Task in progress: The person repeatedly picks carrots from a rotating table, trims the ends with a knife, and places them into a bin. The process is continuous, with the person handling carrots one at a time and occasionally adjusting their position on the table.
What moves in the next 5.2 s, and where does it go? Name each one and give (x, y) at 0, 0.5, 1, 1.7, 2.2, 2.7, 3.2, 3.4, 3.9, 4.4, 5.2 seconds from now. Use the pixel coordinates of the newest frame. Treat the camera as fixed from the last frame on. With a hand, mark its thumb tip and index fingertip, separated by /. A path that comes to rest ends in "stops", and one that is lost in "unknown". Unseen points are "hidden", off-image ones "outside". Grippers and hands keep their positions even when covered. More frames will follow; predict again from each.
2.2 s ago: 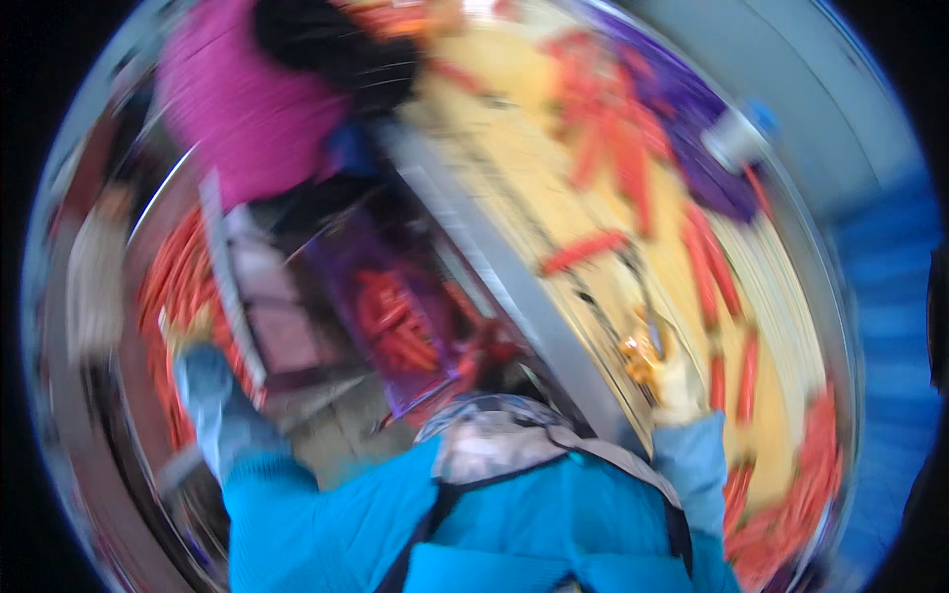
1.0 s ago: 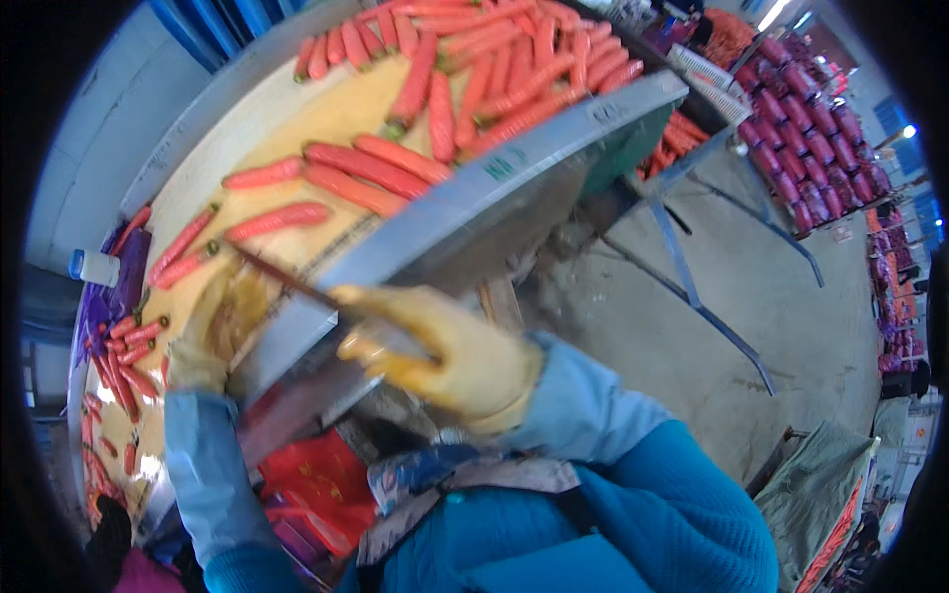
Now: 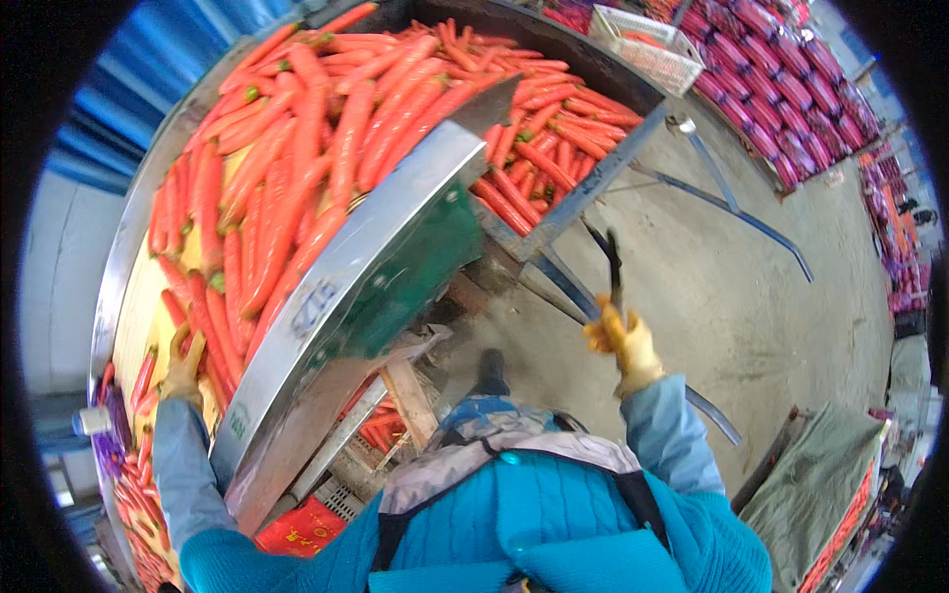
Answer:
knife: (614, 270) (538, 159) (535, 158) (619, 143) (621, 144) (616, 142) (615, 143) (615, 142) (616, 142) (627, 124) (601, 264)
heap of carrots: (297, 163) (321, 149) (359, 136) (378, 124) (341, 205) (395, 167) (448, 87) (439, 106) (502, 99) (544, 50) (544, 50)
carrot: hidden hidden hidden (601, 164) (604, 165) (600, 166) (599, 165) (599, 166) (599, 164) (603, 136) (460, 349)
left hand: (197, 334)/(189, 323) (200, 321)/(181, 316) (279, 166)/(250, 152) (259, 59)/(245, 56) (188, 189)/(179, 174) (350, 26)/(340, 22) (380, 197)/(352, 145) (363, 209)/(336, 156) (448, 16)/outside (482, 66)/(477, 64) (540, 417)/(496, 353)
right hand: (608, 307)/(601, 301) (551, 173)/(552, 174) (530, 181)/(533, 182) (594, 157)/(591, 158) (596, 158)/(592, 162) (593, 160)/(586, 161) (593, 160)/(587, 159) (593, 159)/(587, 158) (593, 158)/(587, 157) (607, 125)/(587, 125) (577, 333)/(433, 240)

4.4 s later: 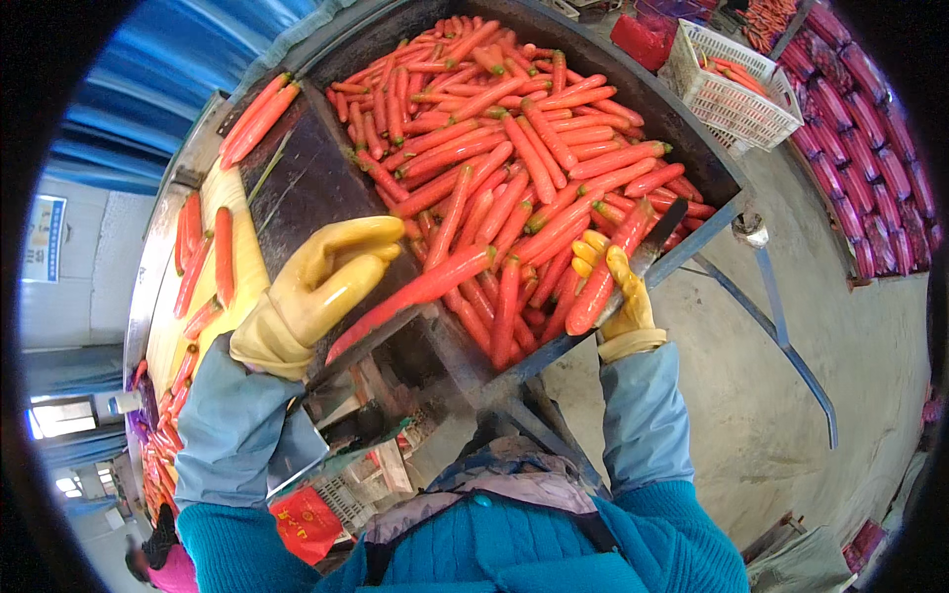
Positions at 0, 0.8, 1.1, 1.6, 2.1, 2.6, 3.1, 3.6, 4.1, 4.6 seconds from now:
knife: (648, 252) outside (203, 430) (182, 429) (174, 429) (176, 444) (186, 448) (185, 448) (183, 443) (149, 423)
carrot: (609, 267) (308, 566) (305, 567) outside outside hidden hidden hidden hidden hidden
orange carrot: hidden hidden hidden hidden (190, 472) (190, 472) (186, 465) (180, 473) (192, 536) (196, 538)
carrot: hidden hidden hidden hidden hidden (161, 412) (161, 412) (161, 412) (161, 412) (178, 432)
left hand: (369, 262)/(387, 226) (369, 592)/(353, 550) (337, 587)/(330, 561) outside outside outside (184, 492)/(182, 481) (172, 492)/(173, 476) (181, 541)/(180, 528) (184, 543)/(183, 529)
right hand: (615, 257)/(596, 239) outside/(273, 544) (220, 462)/(225, 420) (174, 385)/(180, 378) (188, 437)/(194, 435) (189, 458)/(191, 442) (198, 468)/(200, 452) (197, 466)/(200, 450) (192, 454)/(193, 446) (160, 435)/(158, 424)

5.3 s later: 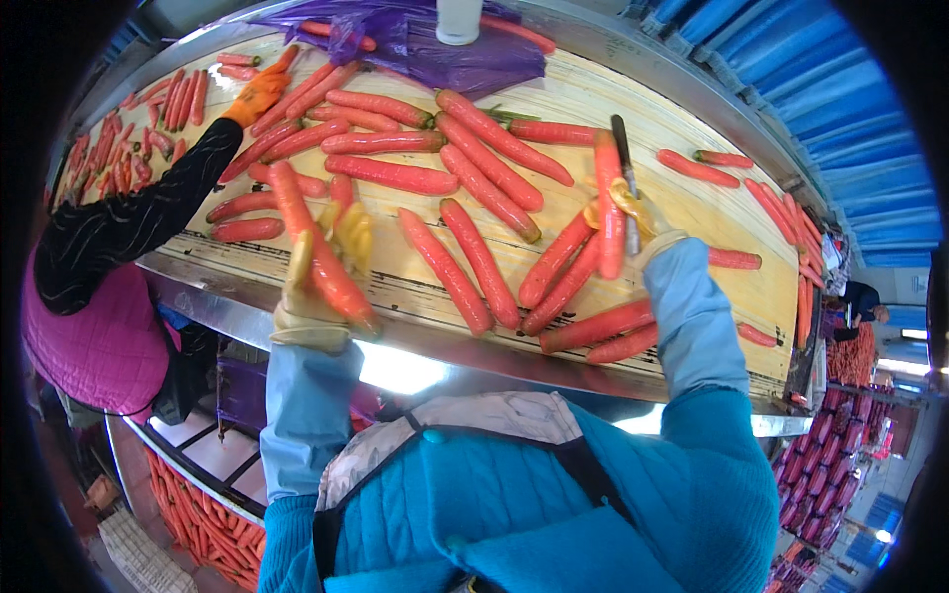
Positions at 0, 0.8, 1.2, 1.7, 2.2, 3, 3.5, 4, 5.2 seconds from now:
knife: (626, 170) (285, 291) (258, 391) (241, 371) (299, 243) (271, 247) (721, 315) (421, 163) (252, 271)
orange carrot: (319, 249) (271, 247) (178, 334) hidden hidden hidden hidden hidden hidden
carrot: (609, 205) (272, 236) (177, 331) hidden hidden hidden hidden hidden hidden
left hand: (301, 231)/(335, 208) (227, 267)/(264, 228) (163, 410)/(157, 321) (103, 511)/(82, 466) (411, 556)/(443, 374) (164, 484)/(104, 327) (212, 208)/(216, 184) (294, 265)/(308, 261) (224, 214)/(239, 210)
right hand: (615, 185)/(591, 183) (291, 313)/(282, 277) (276, 388)/(239, 388) (266, 382)/(240, 357) (311, 316)/(302, 287) (282, 286)/(288, 270) (711, 297)/(725, 295) (436, 190)/(435, 162) (280, 290)/(280, 273)

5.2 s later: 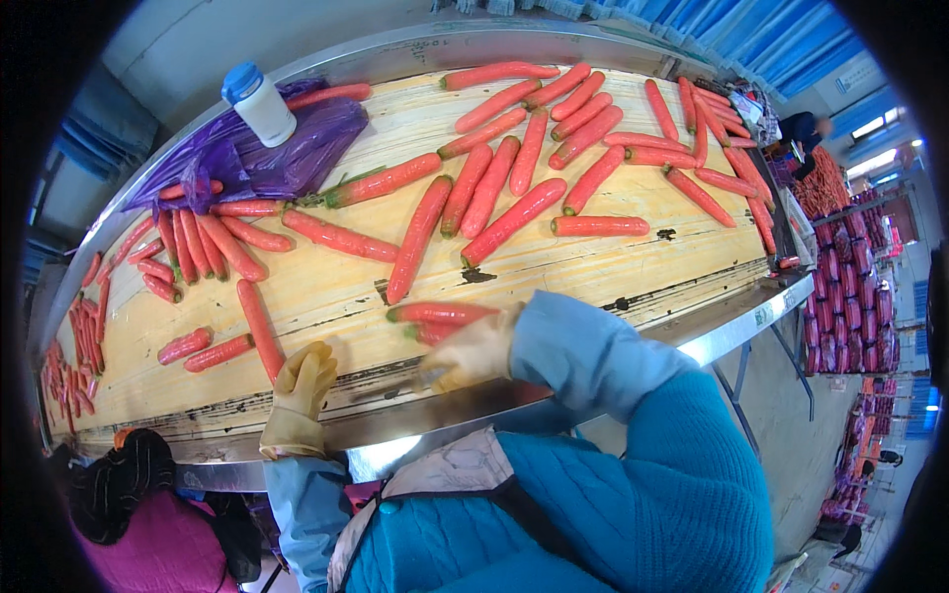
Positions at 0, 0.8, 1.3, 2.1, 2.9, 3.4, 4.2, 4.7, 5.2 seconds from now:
knife: (393, 390) (384, 134) (429, 242) (403, 285) (462, 150) (541, 136) (552, 160) (472, 140) (229, 251)
carrot: hidden hidden (245, 331) (245, 331) (232, 333) (224, 334) (214, 348) (192, 344) (189, 341)
carrot: hidden hidden hidden hidden hidden hidden hidden (484, 252) (218, 300)
long carrot: (418, 239) (391, 216) (380, 290) stops
left hand: (312, 355)/(319, 346) (279, 355)/(294, 347) (244, 357)/(256, 346) (261, 348)/(270, 333) (218, 343)/(234, 327) (213, 314)/(243, 301) (201, 341)/(234, 332) (180, 338)/(209, 330) (175, 331)/(216, 318)
right hand: (441, 390)/(417, 378) (412, 149)/(414, 148) (462, 252)/(460, 246) (433, 305)/(427, 298) (421, 167)/(436, 161) (524, 130)/(541, 121) (575, 111)/(592, 112) (468, 166)/(494, 157) (222, 301)/(230, 284)

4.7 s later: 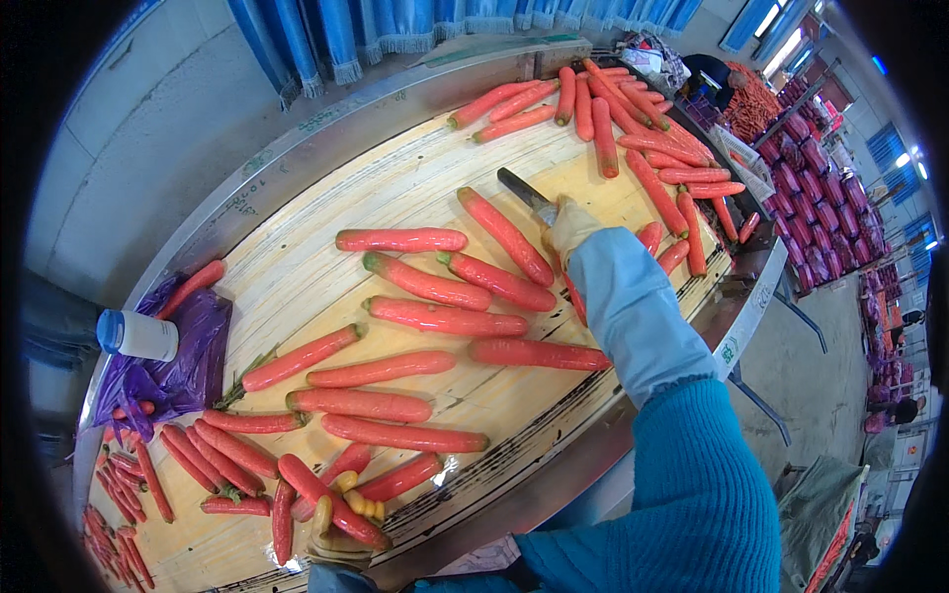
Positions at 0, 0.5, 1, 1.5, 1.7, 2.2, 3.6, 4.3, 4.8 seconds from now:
knife: (528, 196) (339, 384) (419, 414) (309, 514) (290, 547) (315, 555) (448, 288) (449, 275) (588, 214)
carrot: (334, 501) (349, 503) outside outside outside hidden hidden hidden hidden
carrot: (575, 296) (347, 442) outside outside outside hidden hidden hidden hidden
left hand: (319, 502)/(349, 477) (338, 503)/(371, 465) outside outside unknown
right hand: (536, 222)/(551, 207) (360, 442)/(350, 419) (394, 442)/(381, 407) (309, 536)/(297, 510) (296, 572)/(289, 536) (344, 577)/(328, 546) (438, 307)/(445, 285) (448, 272)/(460, 251) (591, 251)/(601, 248)

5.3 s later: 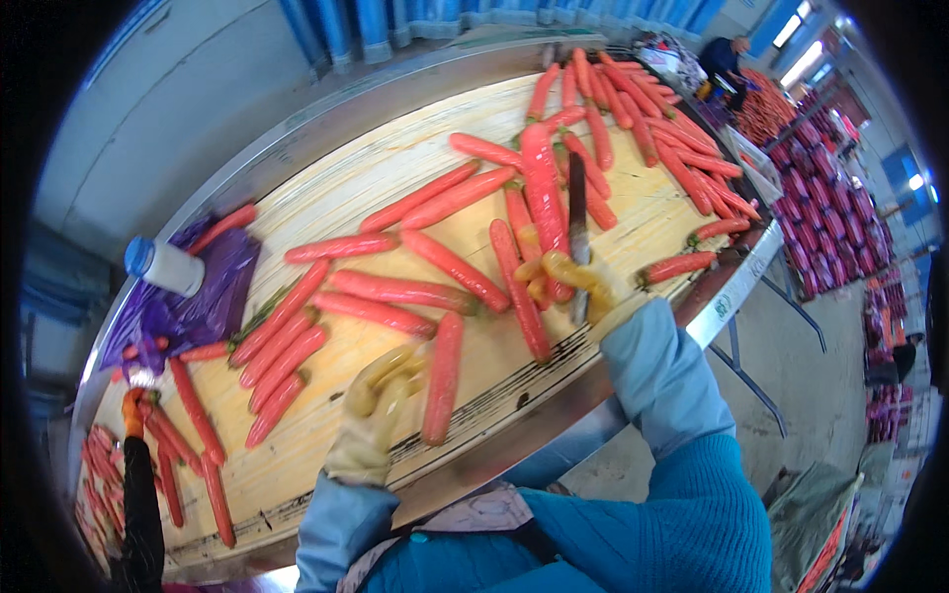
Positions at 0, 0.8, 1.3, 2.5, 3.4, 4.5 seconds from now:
knife: (578, 230) (600, 150) (549, 202) outside (209, 411) (583, 525)
carrot: (546, 208) (312, 427) (308, 442) outside hidden hidden
carrot: hidden (594, 150) (540, 206) outside hidden hidden
carrot: hidden hidden hidden (209, 569) (209, 425) (550, 538)
left hand: (398, 385)/(395, 353) (302, 409)/(319, 394) (316, 434)/(315, 408) outside outside/(206, 589) (198, 513)/(204, 498)
right hand: (560, 261)/(536, 239) (597, 161)/(602, 162) (561, 222)/(574, 214) outside (239, 426)/(242, 406) (561, 514)/(561, 516)

